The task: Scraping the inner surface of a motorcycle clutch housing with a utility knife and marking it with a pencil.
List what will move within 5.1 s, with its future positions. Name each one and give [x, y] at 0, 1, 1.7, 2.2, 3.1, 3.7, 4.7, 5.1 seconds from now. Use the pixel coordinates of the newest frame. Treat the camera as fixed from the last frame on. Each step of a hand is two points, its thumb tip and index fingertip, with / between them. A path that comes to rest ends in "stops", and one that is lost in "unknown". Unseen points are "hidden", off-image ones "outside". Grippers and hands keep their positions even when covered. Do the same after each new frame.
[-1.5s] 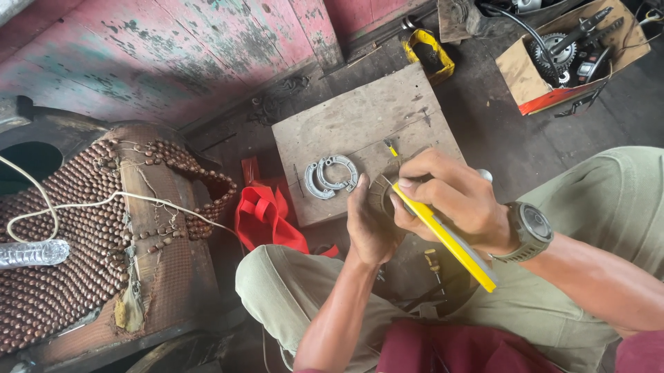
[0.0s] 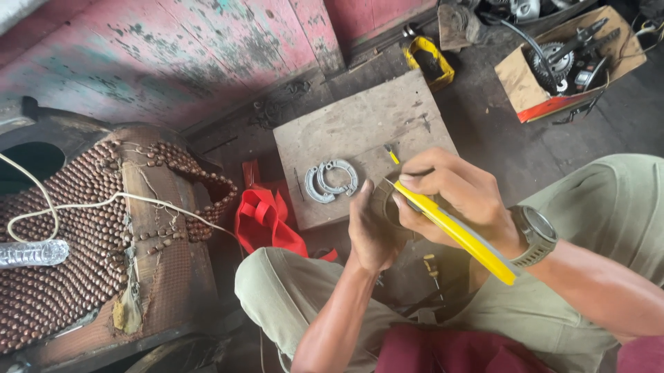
brown ring-shaped clutch plate: [392, 205] [403, 182] [406, 186] [400, 182] [345, 188] [354, 189] [370, 203] [376, 208]
yellow utility knife: [452, 230] [464, 175] [462, 186] [474, 186] [420, 147] hidden [397, 156] [397, 156]
thin yellow-handled brush: [395, 159] [395, 159] [395, 159] [395, 159] [395, 159] [377, 141] [303, 174] [341, 162]
left hand: [355, 181]/[399, 180] [352, 170]/[393, 154] [334, 175]/[398, 161] [388, 192]/[398, 163] [286, 171]/[342, 156] [303, 179]/[359, 173] [330, 176]/[398, 166] [337, 179]/[406, 180]
right hand: [396, 196]/[405, 189] [419, 135]/[435, 129] [422, 144]/[435, 140] [424, 147]/[443, 141] [425, 165]/[440, 158] [403, 149]/[408, 141] [414, 152]/[428, 154] [410, 147]/[427, 156]

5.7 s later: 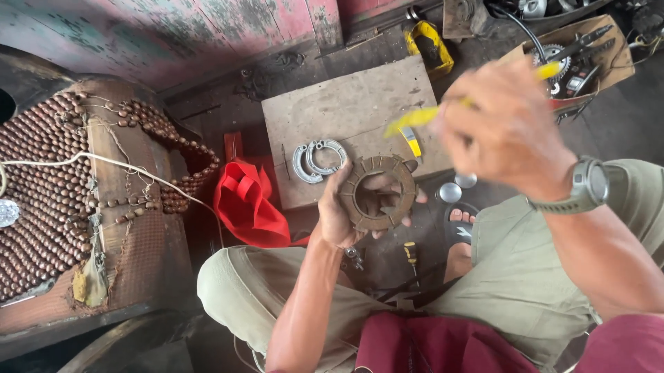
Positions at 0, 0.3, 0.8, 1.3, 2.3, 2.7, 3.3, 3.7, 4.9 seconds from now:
brown ring-shaped clutch plate: [379, 194] [379, 193] [378, 192] [367, 179] [376, 173] [377, 184] [380, 190] stops
yellow utility knife: [411, 140] [411, 140] [411, 140] [411, 140] [483, 22] [489, 116] [475, 153] [470, 163] [473, 178]
thin yellow-handled brush: [467, 103] [475, 98] [470, 94] hidden hidden hidden [377, 177] stops
left hand: [342, 161]/[410, 169] [342, 160]/[409, 164] [337, 158]/[410, 167] [319, 162]/[376, 158] [319, 152]/[382, 155] [319, 161]/[401, 154] [316, 156]/[406, 174] stops
right hand: [437, 107]/[454, 128] [456, 100]/[468, 129] [447, 102]/[461, 99] [382, 156]/[387, 149] [450, 59]/[461, 44] [429, 141]/[430, 115] [420, 158]/[444, 132] [413, 167]/[437, 139] [404, 175]/[415, 148]

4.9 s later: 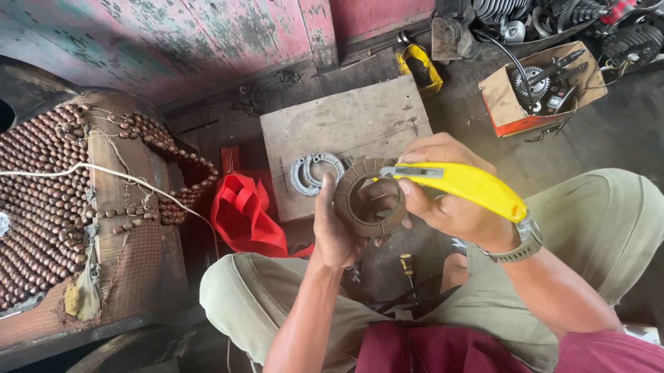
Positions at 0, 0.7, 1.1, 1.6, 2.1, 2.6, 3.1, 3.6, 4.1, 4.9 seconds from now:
yellow utility knife: [462, 181] [456, 188] [453, 188] [450, 199] [424, 228] [420, 230] [416, 229] [419, 233] stops
left hand: [312, 166]/[396, 178] [310, 171]/[389, 178] [311, 167]/[386, 171] [316, 178]/[373, 161] [322, 193]/[374, 165] [318, 196]/[372, 166] [320, 200]/[382, 177] [318, 201]/[376, 177] [321, 202]/[376, 168] [319, 202]/[376, 171]
right hand: [396, 182]/[406, 156] [394, 181]/[405, 156] [395, 180]/[407, 154] [394, 186]/[406, 159] [379, 196]/[384, 173] [375, 198]/[378, 175] stops

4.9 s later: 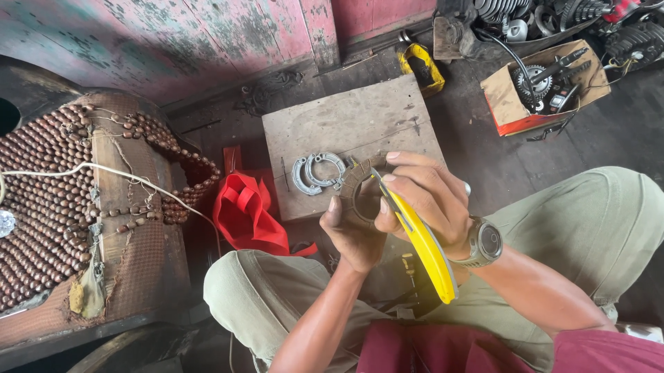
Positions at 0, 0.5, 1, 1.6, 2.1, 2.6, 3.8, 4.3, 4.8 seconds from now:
brown ring-shaped clutch plate: [372, 196] [375, 196] [377, 199] [377, 199] [377, 198] [376, 197] [378, 196] [380, 200] [364, 178]
yellow utility knife: [420, 236] [427, 235] [434, 231] [429, 229] [432, 232] [431, 236] [432, 235] [465, 227] [479, 105]
left hand: [321, 201]/[378, 171] [328, 202]/[381, 174] [331, 204]/[390, 177] [328, 201]/[386, 173] [328, 199]/[384, 175] [329, 201]/[382, 172] [335, 200]/[378, 166] [330, 207]/[380, 182] [308, 175]/[360, 141]
right hand: [376, 202]/[382, 178] [378, 202]/[385, 177] [382, 198]/[391, 175] [381, 196]/[387, 171] [378, 199]/[388, 173] [378, 203]/[387, 177] [382, 198]/[391, 173] [406, 197]/[423, 167] [441, 95]/[446, 88]

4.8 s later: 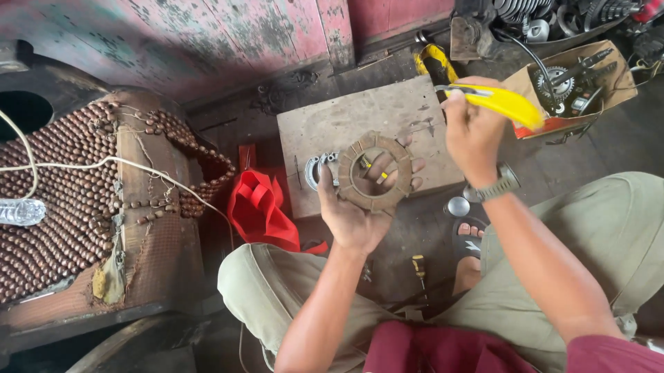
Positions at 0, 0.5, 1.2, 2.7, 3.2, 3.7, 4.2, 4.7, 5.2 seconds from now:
brown ring-shaped clutch plate: [375, 172] [364, 164] [381, 171] [403, 189] [406, 186] [412, 184] stops
yellow utility knife: [493, 100] [424, 142] [495, 144] [442, 228] [442, 219] stops
left hand: [319, 168]/[371, 136] [318, 159]/[351, 126] [336, 162]/[374, 126] [357, 189]/[416, 146] [367, 185]/[405, 166] [371, 170]/[418, 156] [368, 175]/[411, 160] [369, 175]/[406, 158] [367, 171]/[416, 150]
right hand: [454, 91]/[460, 84] [420, 162]/[431, 166] [435, 129]/[453, 104] [402, 201]/[410, 187] [402, 190]/[413, 176] [408, 189]/[414, 180] [405, 186]/[414, 182] [403, 188]/[415, 180] [408, 188]/[421, 179]

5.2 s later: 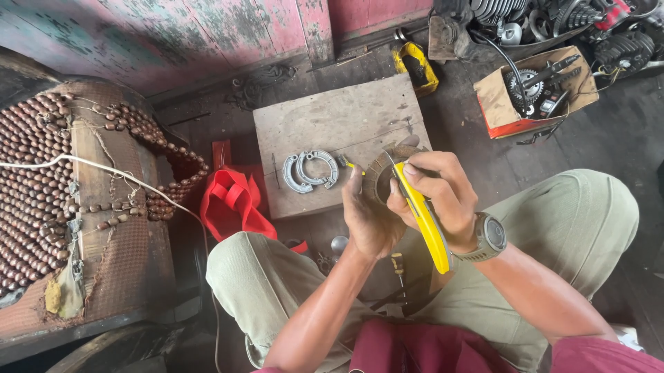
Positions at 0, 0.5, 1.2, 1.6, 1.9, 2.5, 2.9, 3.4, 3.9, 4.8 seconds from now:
yellow utility knife: [421, 214] [422, 214] [440, 221] [439, 222] [430, 222] [425, 219] [426, 215] [433, 224] [431, 223] [440, 228]
left hand: [348, 167]/[395, 147] [352, 168]/[396, 153] [351, 158]/[404, 147] [352, 161]/[403, 148] [358, 165]/[403, 153] [362, 172]/[403, 161] [366, 171]/[406, 162] [364, 169]/[404, 164] [364, 168]/[405, 160] [358, 168]/[398, 165]
right hand: [389, 184]/[403, 174] [390, 182]/[403, 173] [400, 185]/[414, 178] [399, 186]/[413, 180] [398, 180]/[407, 180] [392, 180]/[404, 177] [395, 177]/[408, 175] [398, 185]/[411, 184] [397, 183]/[411, 179] [404, 186]/[415, 179]

